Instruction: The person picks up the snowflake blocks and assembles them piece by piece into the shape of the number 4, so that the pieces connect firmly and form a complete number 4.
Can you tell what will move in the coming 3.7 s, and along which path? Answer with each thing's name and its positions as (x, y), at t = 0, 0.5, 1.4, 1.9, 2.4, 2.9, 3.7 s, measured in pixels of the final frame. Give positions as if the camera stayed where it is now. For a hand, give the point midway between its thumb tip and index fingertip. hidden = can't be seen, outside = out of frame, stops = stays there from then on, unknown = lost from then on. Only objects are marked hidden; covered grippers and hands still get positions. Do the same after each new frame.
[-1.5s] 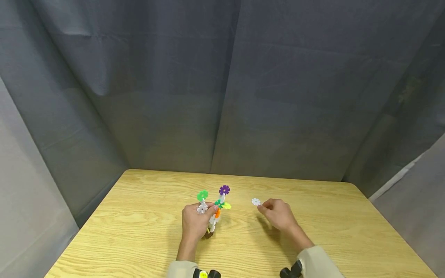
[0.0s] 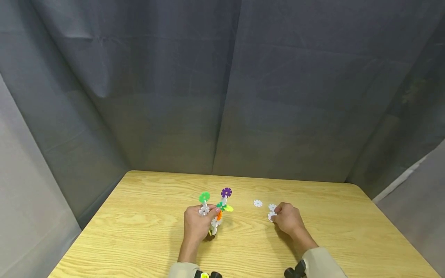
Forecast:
white snowflake block: (271, 215) (263, 213) (247, 211) (243, 210) (242, 212) (241, 212) (240, 216)
right hand: (278, 214) (270, 213) (255, 211) (249, 211) stops

